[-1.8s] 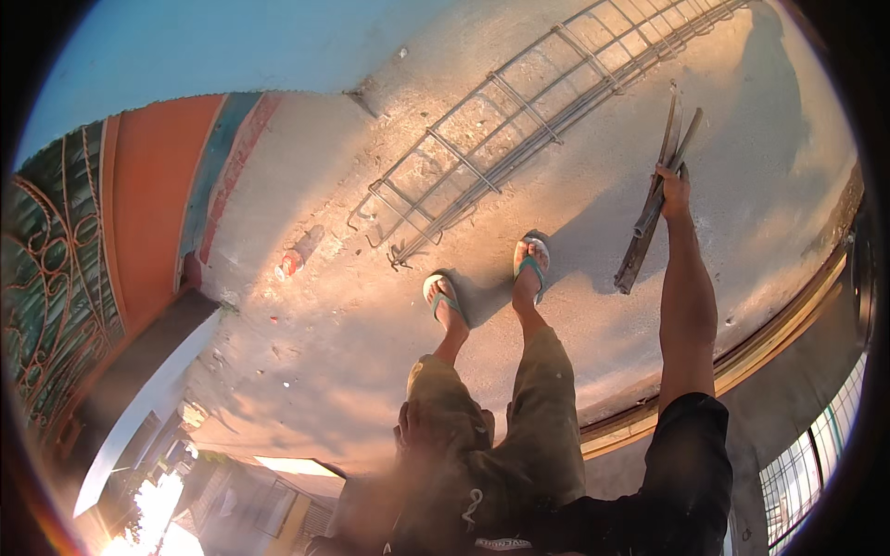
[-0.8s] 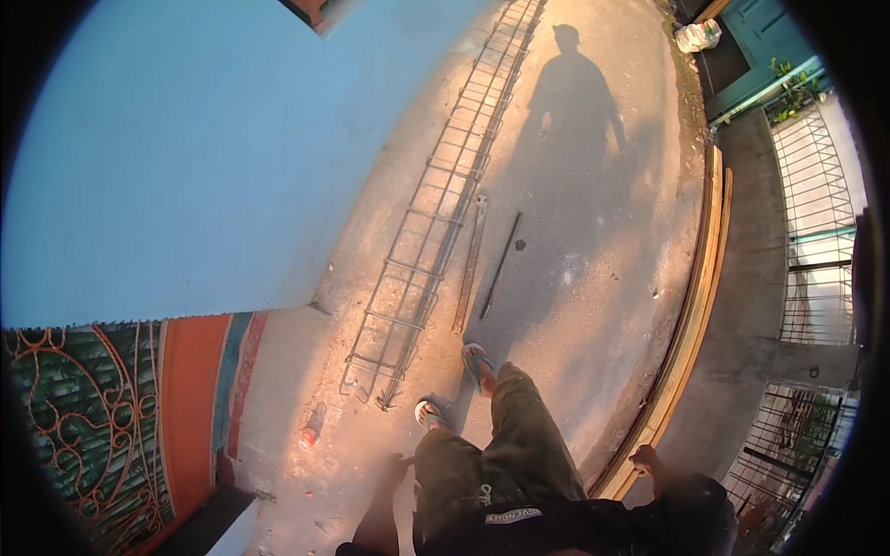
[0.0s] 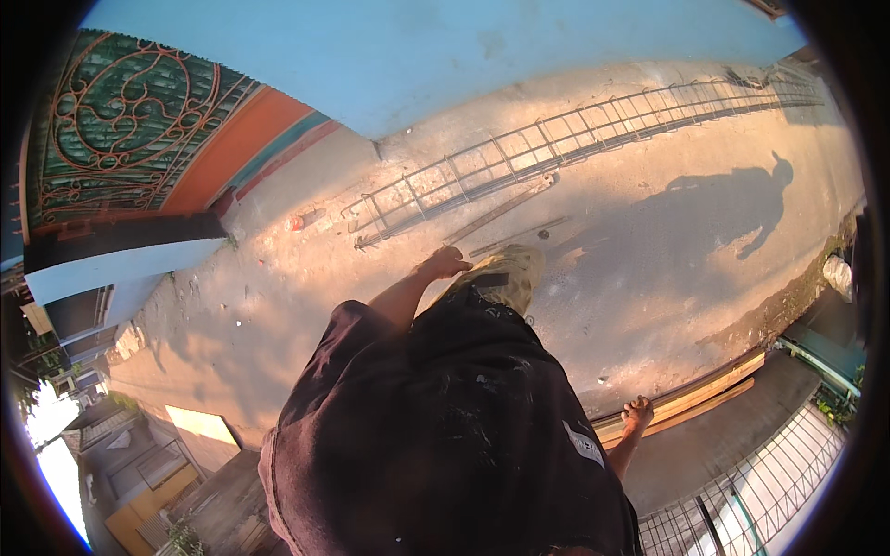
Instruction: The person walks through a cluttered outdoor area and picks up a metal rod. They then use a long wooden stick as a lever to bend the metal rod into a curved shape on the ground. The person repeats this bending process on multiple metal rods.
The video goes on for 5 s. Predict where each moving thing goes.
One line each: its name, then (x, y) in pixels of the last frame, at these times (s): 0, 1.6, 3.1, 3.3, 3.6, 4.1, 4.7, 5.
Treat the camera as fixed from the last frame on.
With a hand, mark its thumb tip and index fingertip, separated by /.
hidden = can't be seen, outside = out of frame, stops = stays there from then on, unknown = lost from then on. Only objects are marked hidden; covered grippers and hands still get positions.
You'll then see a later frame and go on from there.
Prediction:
left hand: (467, 270)/(460, 258) (756, 120)/(754, 119) unknown

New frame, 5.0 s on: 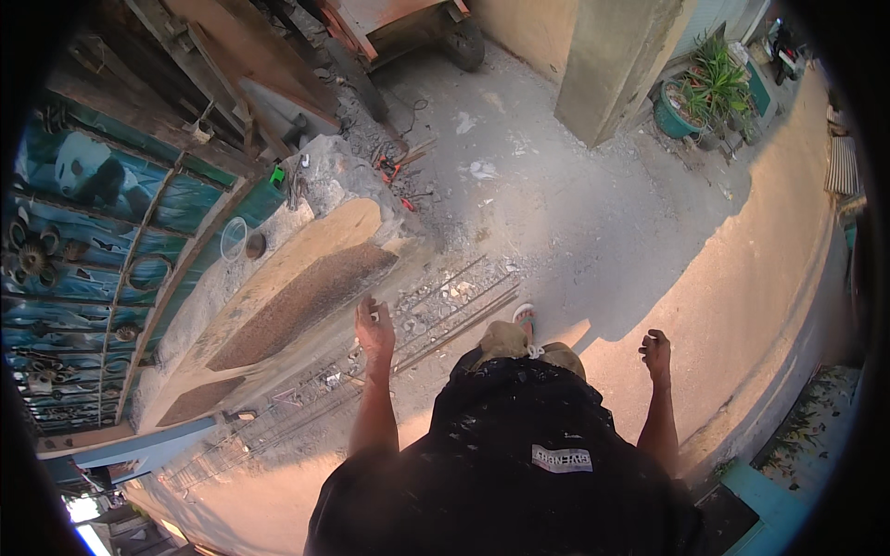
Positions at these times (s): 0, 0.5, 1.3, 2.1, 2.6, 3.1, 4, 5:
green and black tape measure: (277, 177) (277, 177) (277, 177) (269, 195) (328, 91) (492, 282) (370, 539) (208, 507)
left hand: (383, 308)/(369, 296) (327, 159)/(303, 146) (354, 164)/(318, 155) (362, 150)/(327, 153) (360, 140)/(322, 140) (512, 277)/(466, 272) (362, 531)/(361, 539) (317, 547)/(324, 549)
right hand: (645, 341)/(647, 336) (629, 278)/(628, 279) (550, 152)/(550, 156) (288, 196)/(255, 206) (329, 85)/(321, 93) (480, 244)/(487, 271) (352, 535)/(375, 530) (205, 501)/(214, 503)

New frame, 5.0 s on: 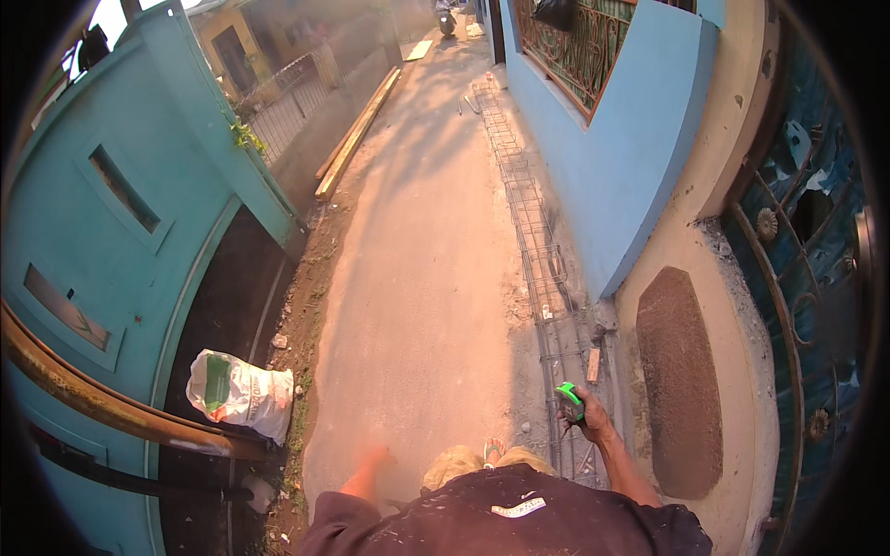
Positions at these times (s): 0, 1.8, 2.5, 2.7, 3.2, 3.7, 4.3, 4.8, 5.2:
green and black tape measure: (570, 403) hidden (477, 77) (477, 83) (478, 85) (453, 69) (418, 79) (452, 71) (439, 61)
left hand: (398, 462)/(389, 456) (457, 118)/(454, 123) (450, 116)/(451, 121) (434, 114)/(435, 118) (416, 78)/(414, 82) (422, 70)/(419, 75) (449, 66)/(449, 68) (444, 62)/(444, 65) (440, 54)/(440, 56)
right hand: (580, 388)/(563, 397) (516, 127)/(518, 133) (472, 75)/(475, 79) (471, 80)/(474, 84) (470, 81)/(472, 84) (453, 61)/(452, 64) (426, 70)/(422, 73) (456, 62)/(457, 66) (448, 54)/(445, 55)

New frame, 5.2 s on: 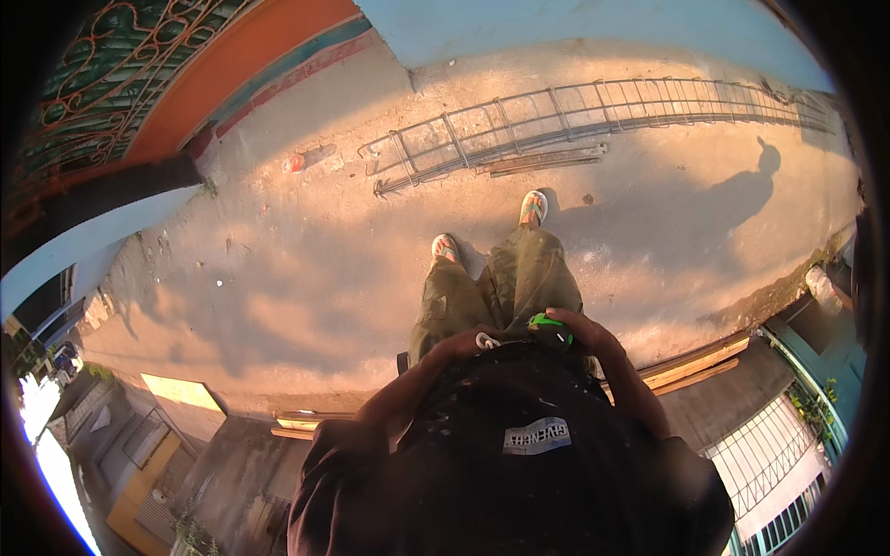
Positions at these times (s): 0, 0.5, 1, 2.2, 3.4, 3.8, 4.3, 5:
green and black tape measure: (549, 331) (561, 289) (568, 234) (531, 211) (584, 182) stops
long rebar cage: (591, 111) (591, 111) (591, 111) (591, 111) (545, 135) (565, 120) (592, 114) (497, 129)
left hand: (498, 354)/(510, 346) (470, 234)/(469, 236) (416, 176)/(394, 177) (474, 157)/(467, 153) (434, 167)/(428, 163) (428, 163)/(423, 163) (430, 162)/(425, 164) (444, 156)/(430, 156)
right hand: (549, 308)/(534, 323) (570, 272)/(549, 285) (589, 222)/(557, 222) (543, 199)/(527, 199) (553, 166)/(562, 156) (527, 136)/(540, 125) (529, 120)/(537, 125) (525, 131)/(526, 122)

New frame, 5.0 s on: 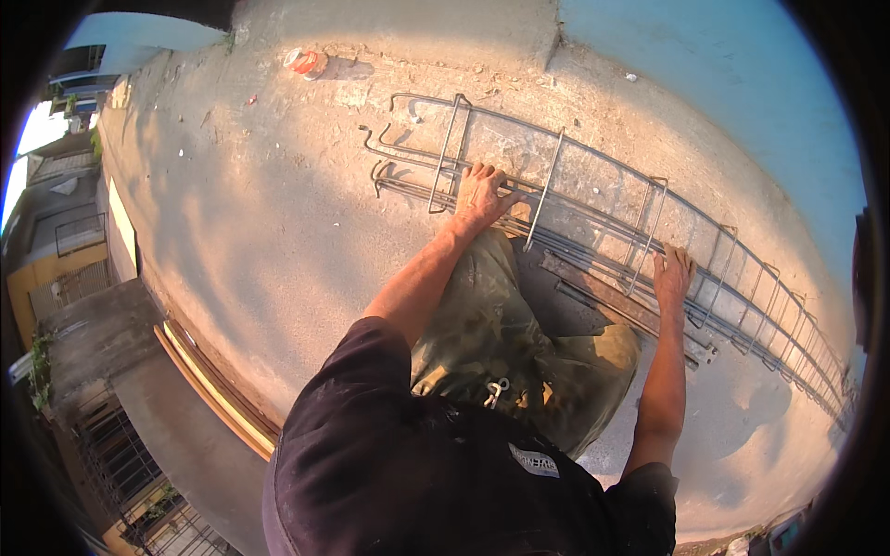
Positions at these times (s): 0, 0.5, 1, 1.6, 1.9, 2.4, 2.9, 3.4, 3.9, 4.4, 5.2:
left hand: (523, 200)/(503, 184) (526, 197)/(502, 187) (521, 208)/(499, 196) (507, 225)/(488, 215) (508, 223)/(492, 212) (511, 229)/(501, 218) (512, 231)/(501, 216) (497, 216)/(475, 188) (442, 226)/(418, 186) (442, 229)/(419, 187) (553, 255)/(551, 242)
right hand: (659, 257)/(670, 245) (655, 250)/(663, 250) (652, 257)/(660, 257) (640, 276)/(647, 270) (640, 276)/(646, 272) (635, 282)/(644, 279) stops

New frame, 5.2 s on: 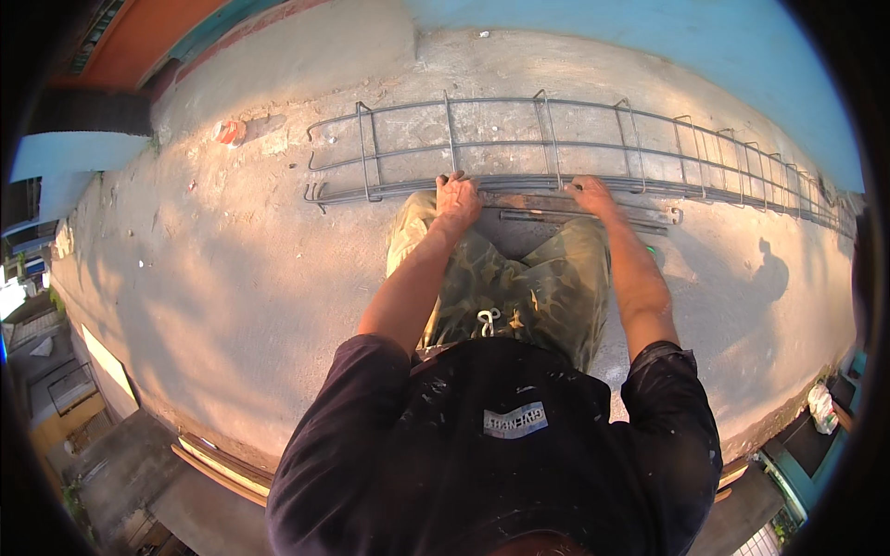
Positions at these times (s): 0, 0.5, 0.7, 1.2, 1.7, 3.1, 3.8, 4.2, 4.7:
left hand: (482, 195)/(477, 187) (474, 191)/(476, 191) (473, 190)/(475, 190) (473, 192)/(474, 190) (477, 192)/(450, 174) (479, 190)/(457, 172) (393, 219)/(373, 193) (387, 222)/(369, 195) (407, 198)/(391, 176)
right hand: (564, 189)/(573, 187) (567, 188)/(575, 188) (566, 188)/(574, 187) (566, 188)/(574, 186) (569, 189)/(576, 189) (514, 190)/(513, 182) (503, 186)/(509, 186) (497, 186)/(503, 187) (496, 188)/(500, 186)

